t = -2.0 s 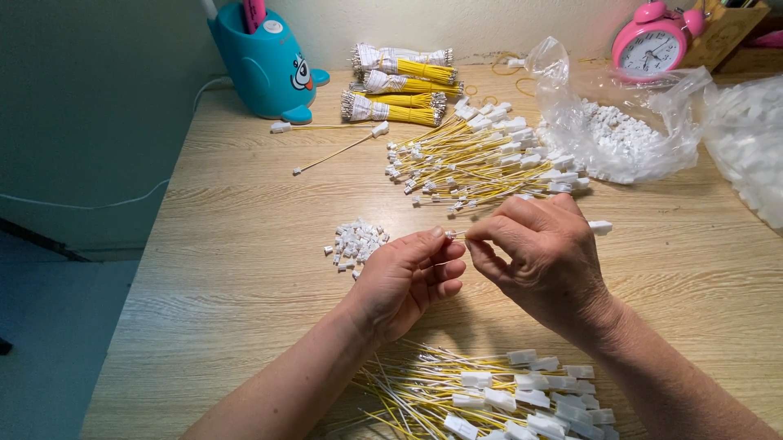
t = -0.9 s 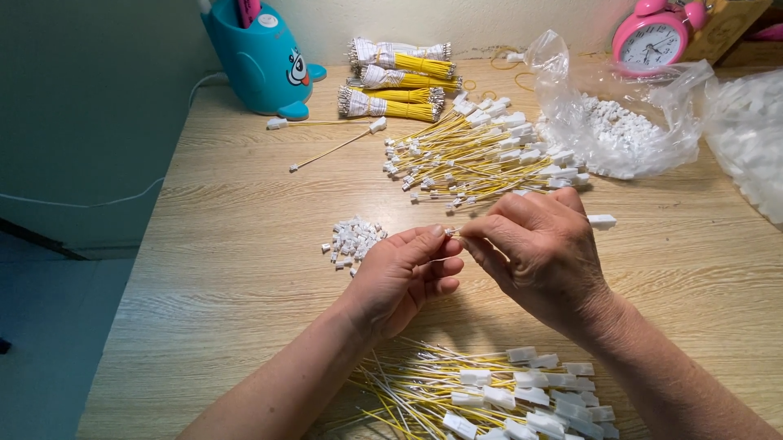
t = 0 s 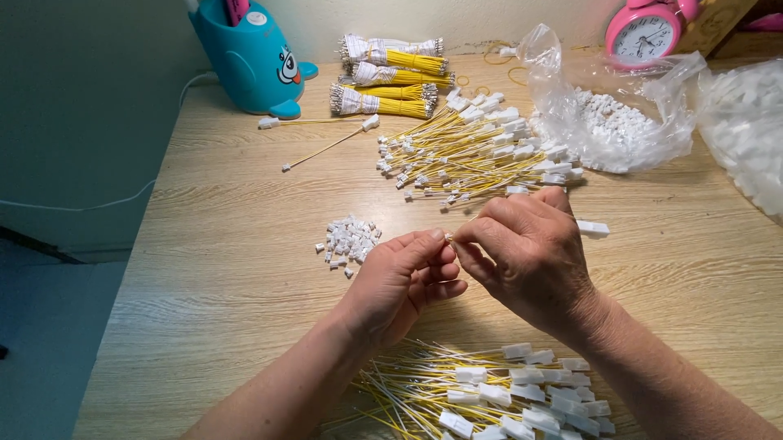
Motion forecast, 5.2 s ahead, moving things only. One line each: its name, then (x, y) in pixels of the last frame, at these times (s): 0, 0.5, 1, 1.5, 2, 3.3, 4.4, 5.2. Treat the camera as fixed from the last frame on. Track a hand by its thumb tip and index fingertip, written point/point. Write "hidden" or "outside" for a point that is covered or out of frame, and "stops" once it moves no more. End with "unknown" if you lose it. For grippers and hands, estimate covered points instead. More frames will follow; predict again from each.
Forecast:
yellow and white wire pair with white plug: (521, 231) (522, 225) (520, 230) (496, 210) (479, 198) (496, 212) (496, 212) hidden
yellow and white wire pair with white plug: hidden hidden hidden hidden hidden hidden (513, 260) (465, 250)
left hand: (441, 233)/(451, 246) (439, 220)/(453, 234) (444, 229)/(454, 240) (422, 208)/(433, 216) (392, 193)/(400, 198) (439, 233)/(442, 207) (455, 276)/(468, 269) (436, 256)/(443, 248)
right hand: (460, 234)/(463, 245) (464, 221)/(466, 237) (456, 229)/(459, 240) (491, 213)/(486, 197) (521, 217)/(514, 200) (528, 244)/(526, 238) (578, 257)/(572, 258) (448, 246)/(447, 257)

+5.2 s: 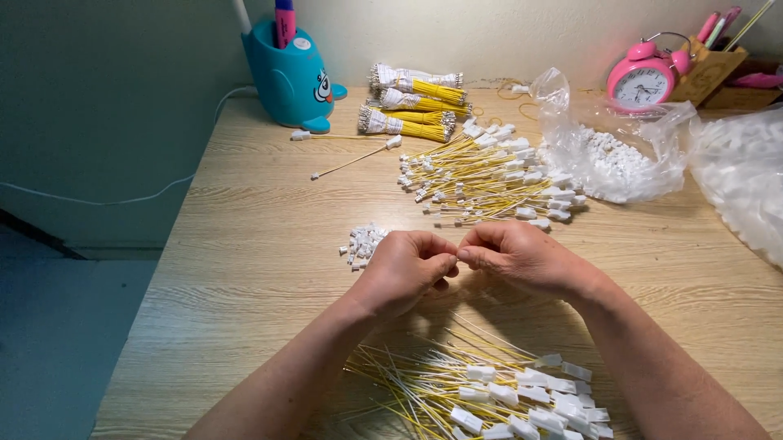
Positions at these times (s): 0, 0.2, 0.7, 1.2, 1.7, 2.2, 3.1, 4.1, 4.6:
yellow and white wire pair with white plug: (480, 258) (475, 251) (485, 249) (477, 253) (480, 254) (481, 253) (481, 255) (494, 248) (497, 248)
left hand: (453, 262)/(458, 255) (456, 253)/(453, 241) (455, 252)/(449, 253) (384, 230)/(391, 220) (399, 240)/(396, 239) (394, 244)/(395, 244) (391, 244)/(387, 241) (440, 229)/(447, 220) (444, 234)/(449, 227)
right hand: (463, 254)/(462, 264) (462, 245)/(463, 257) (464, 240)/(466, 247) (457, 249)/(459, 253) (461, 251)/(459, 254) (462, 249)/(460, 252) (461, 249)/(460, 252) (469, 239)/(471, 243) (468, 242)/(470, 244)

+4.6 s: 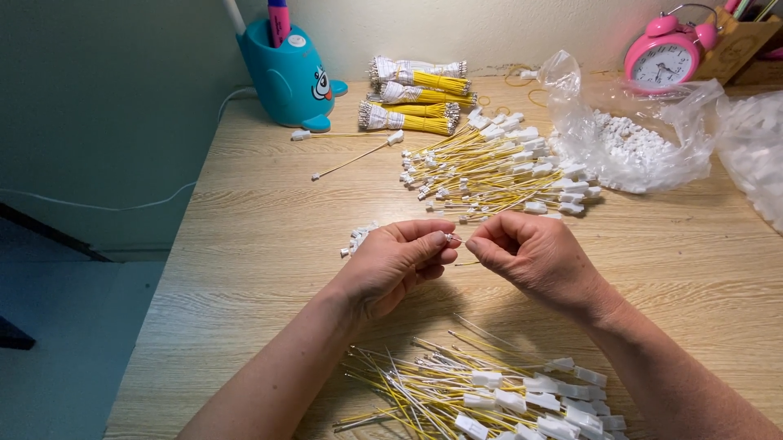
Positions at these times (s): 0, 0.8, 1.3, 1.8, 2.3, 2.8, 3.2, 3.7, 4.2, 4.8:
yellow and white wire pair with white plug: (502, 249) (506, 249) (526, 244) (509, 253) (506, 252) (505, 243) (510, 244) (516, 243) (521, 247) (522, 246)
right hand: (471, 243)/(473, 245) (474, 244)/(476, 249) (477, 243)/(485, 257) (469, 246)/(471, 253) (469, 244)/(477, 251) (466, 242)/(463, 246) (469, 241)/(476, 250) (476, 242)/(485, 254) stops

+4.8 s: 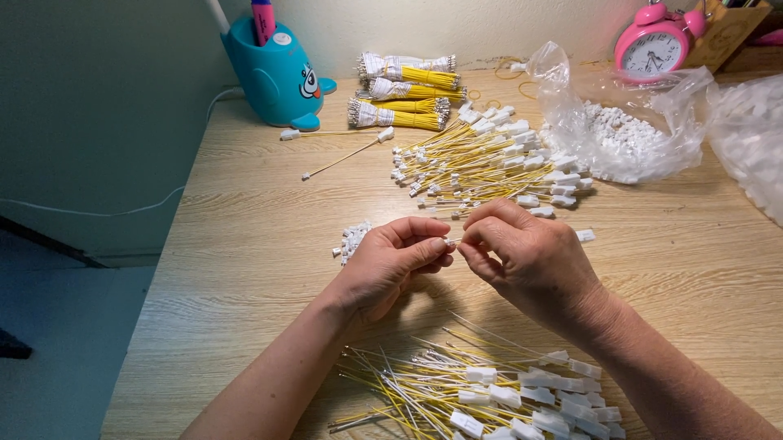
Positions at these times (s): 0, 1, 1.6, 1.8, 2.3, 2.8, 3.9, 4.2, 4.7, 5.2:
yellow and white wire pair with white plug: (514, 241) (506, 249) (507, 249) (512, 248) (514, 249) (505, 248) (509, 249) (509, 249) (489, 222) (490, 239)
small white connector housing: (447, 241) (451, 247) (450, 248) (454, 250) (454, 249) (454, 244) (458, 246) (457, 244) (437, 224) (430, 217)
left hand: (445, 242)/(447, 229) (448, 247)/(449, 232) (447, 249)/(453, 235) (449, 252)/(452, 236) (452, 252)/(454, 234) (449, 247)/(451, 237) (454, 248)/(453, 235) (456, 248)/(455, 237) (432, 219)/(443, 214) (425, 223)/(425, 211)
right hand: (470, 241)/(475, 251) (469, 243)/(477, 255) (466, 244)/(478, 257) (470, 247)/(483, 261) (468, 248)/(477, 259) (460, 243)/(466, 255) (464, 242)/(473, 257) (465, 239)/(472, 253) (485, 228)/(476, 225) (546, 234)/(530, 226)

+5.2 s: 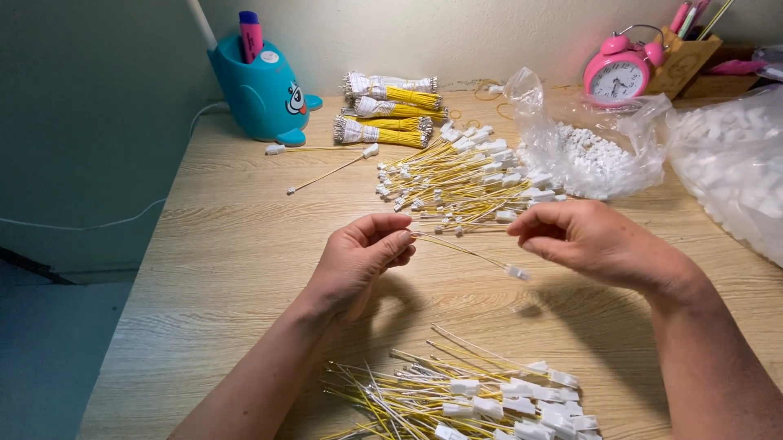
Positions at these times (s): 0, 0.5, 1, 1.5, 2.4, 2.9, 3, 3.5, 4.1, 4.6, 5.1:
yellow and white wire pair with white plug: (471, 252) (465, 224) (464, 227) (472, 230) (472, 230) hidden hidden hidden hidden hidden hidden
yellow and white wire pair with white plug: hidden hidden hidden hidden (488, 290) (460, 260) (460, 257) (458, 256) (467, 243) (467, 241) (467, 249)
small white connector housing: (414, 230) (403, 218) (403, 222) (415, 232) hidden hidden hidden hidden hidden hidden hidden
left hand: (408, 236)/(409, 224) (396, 223)/(395, 212) (401, 228)/(393, 209) (417, 246)/(410, 213) (449, 287)/(450, 294) (418, 237)/(434, 257) (423, 245)/(429, 256) (431, 258)/(430, 250) (401, 228)/(405, 226) (404, 236)/(410, 227) (436, 252)/(428, 233)
right hand: (524, 246)/(509, 239) (504, 241)/(500, 228) (516, 224)/(522, 246) (523, 207)/(525, 192) (469, 327)/(448, 261) (470, 262)/(469, 262) (476, 260)/(474, 266) (481, 260)/(477, 270) (505, 227)/(488, 240) (503, 248)/(489, 223) (491, 253)/(474, 233)

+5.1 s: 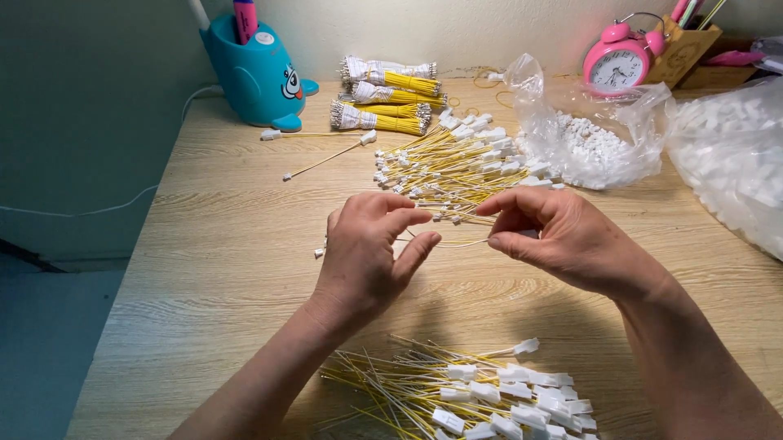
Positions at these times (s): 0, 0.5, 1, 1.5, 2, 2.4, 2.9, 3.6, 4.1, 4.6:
yellow and white wire pair with white plug: (467, 236) (470, 255) (469, 253) (467, 254) (463, 253) (459, 250) (470, 240) (461, 265) (465, 262) (459, 232)
left hand: (437, 238)/(428, 220) (463, 266)/(456, 248) (435, 256)/(440, 271) (417, 253)/(419, 269) (433, 258)/(434, 258) (430, 253)/(430, 254) (432, 254)/(430, 255) (366, 242)/(370, 238) (372, 248)/(372, 250) (409, 209)/(411, 208)
right hand: (491, 240)/(474, 220) (484, 259)/(464, 235) (503, 254)/(481, 215) (515, 256)/(498, 240) (448, 250)/(450, 258) (445, 251)/(443, 258) (447, 236)/(446, 242) (439, 263)/(436, 265) (442, 261)/(436, 263) (433, 235)/(431, 237)

